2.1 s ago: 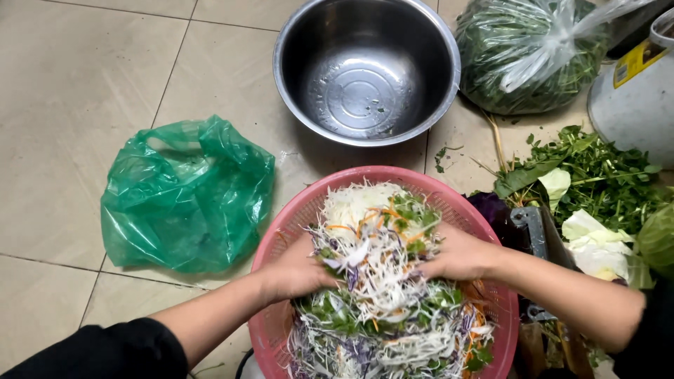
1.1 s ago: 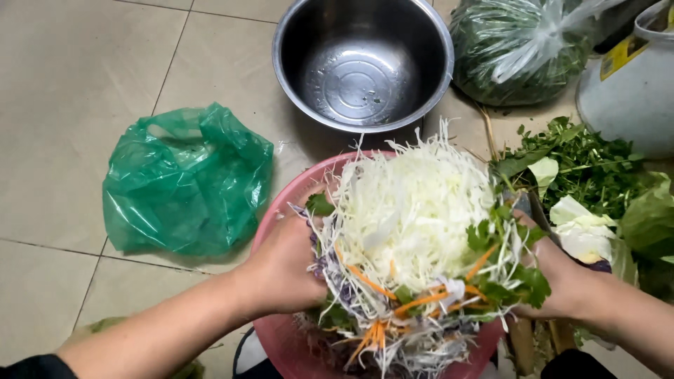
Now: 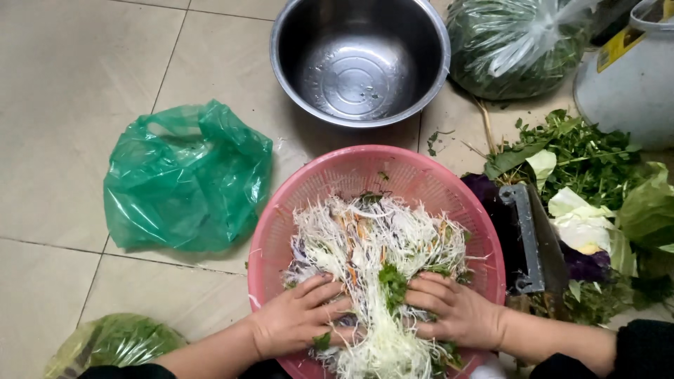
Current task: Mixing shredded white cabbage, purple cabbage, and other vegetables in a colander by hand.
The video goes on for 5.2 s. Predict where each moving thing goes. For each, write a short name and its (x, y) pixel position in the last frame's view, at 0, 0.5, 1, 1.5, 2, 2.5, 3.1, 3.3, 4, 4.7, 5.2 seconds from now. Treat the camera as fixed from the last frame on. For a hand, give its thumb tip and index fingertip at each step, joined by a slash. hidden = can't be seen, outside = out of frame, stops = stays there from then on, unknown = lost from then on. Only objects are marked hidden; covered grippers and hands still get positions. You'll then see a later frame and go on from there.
shredded cabbage and vegetable mix: (379, 284) (376, 267) (371, 259) (374, 259) (378, 245) (380, 247) (375, 259) (376, 260) (374, 253) (375, 253) (380, 260)
left hand: (329, 333)/(356, 327) (321, 264)/(341, 259) (332, 282)/(336, 247) (350, 291)/(342, 256) (319, 225)/(316, 211) (329, 228)/(350, 199) (316, 269)/(336, 249) (324, 238)/(339, 224) (317, 269)/(335, 226) (312, 271)/(348, 231) (328, 286)/(345, 238)
right hand: (419, 318)/(416, 320) (422, 252)/(400, 254) (399, 257)/(391, 230) (434, 274)/(407, 244) (436, 213)/(420, 181) (417, 210)/(411, 200) (416, 277)/(389, 261) (375, 250)/(368, 225) (399, 254)/(393, 223) (408, 280)/(365, 237) (433, 281)/(394, 248)

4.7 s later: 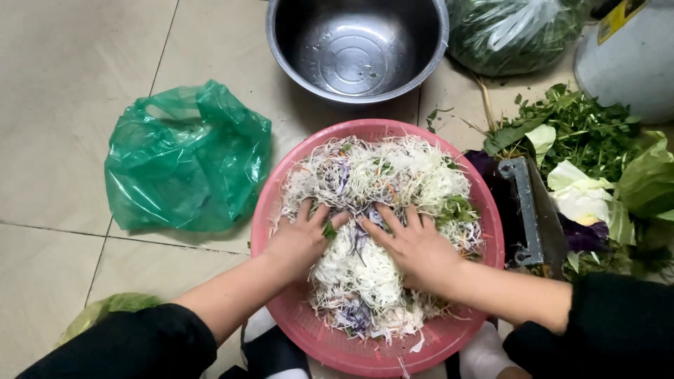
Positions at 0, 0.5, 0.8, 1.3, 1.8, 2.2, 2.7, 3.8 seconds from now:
shredded cabbage and vegetable mix: (374, 232) (378, 237) (381, 220) (383, 223) (381, 222) (376, 233) stops
left hand: (310, 251)/(346, 211) (325, 263)/(342, 215) (326, 230)/(313, 189) (348, 206)/(342, 213) (355, 218)/(351, 189) (317, 246)/(327, 194) (336, 234)/(328, 212) (325, 258)/(329, 241)
right hand: (407, 258)/(364, 216) (432, 257)/(392, 224) (437, 237)/(410, 171) (435, 213)/(399, 175) (425, 199)/(400, 175) (422, 233)/(402, 189) (386, 240)/(371, 217) (392, 282)/(371, 255)

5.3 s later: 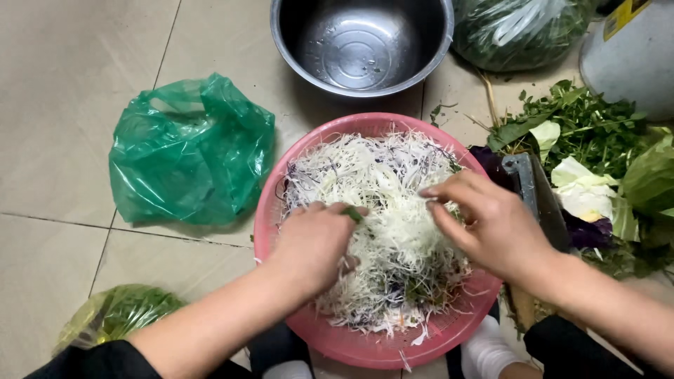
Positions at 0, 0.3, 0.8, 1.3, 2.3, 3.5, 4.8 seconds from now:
left hand: (340, 258)/(364, 213) (305, 271)/(317, 228) (360, 267)/(354, 234) (297, 266)/(322, 223) (307, 257)/(316, 248) (369, 242)/(338, 250) (365, 206)/(359, 223)
right hand: (436, 209)/(427, 197) (385, 295)/(342, 270) (416, 270)/(411, 246) (419, 240)/(407, 213) (456, 236)/(455, 204) (408, 235)/(411, 257) (397, 245)/(390, 255)

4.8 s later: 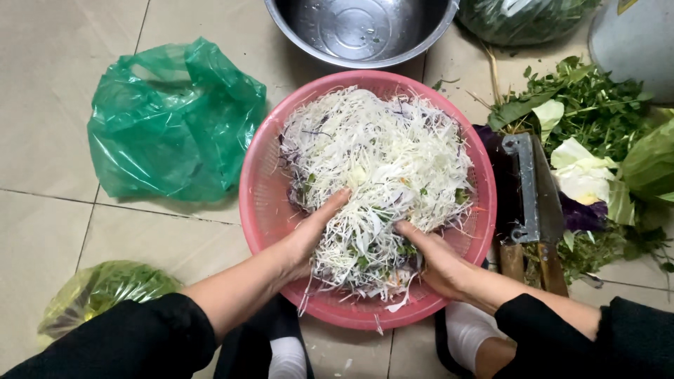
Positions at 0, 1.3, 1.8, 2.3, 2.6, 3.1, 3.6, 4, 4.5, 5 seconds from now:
shredded cabbage and vegetable mix: (373, 194) (380, 179) (379, 192) (378, 188) (372, 198) (373, 202) (371, 202) (375, 196) (381, 189) (378, 199)
left hand: (363, 181)/(355, 200) (338, 154)/(376, 172) (335, 206)/(361, 219) (315, 175)/(351, 200) (282, 199)/(329, 201) (315, 223)/(316, 227) (332, 241)/(334, 147) (353, 196)/(347, 137) (337, 159)/(323, 118) (317, 161)/(336, 111)
right hand: (394, 223)/(385, 233) (429, 219)/(443, 168) (424, 253)/(411, 185) (419, 189)/(402, 140) (388, 170)/(383, 133) (401, 167)/(361, 109) (393, 246)/(386, 141) (410, 198)/(400, 142) (463, 174)/(436, 108) (451, 185)/(436, 108)

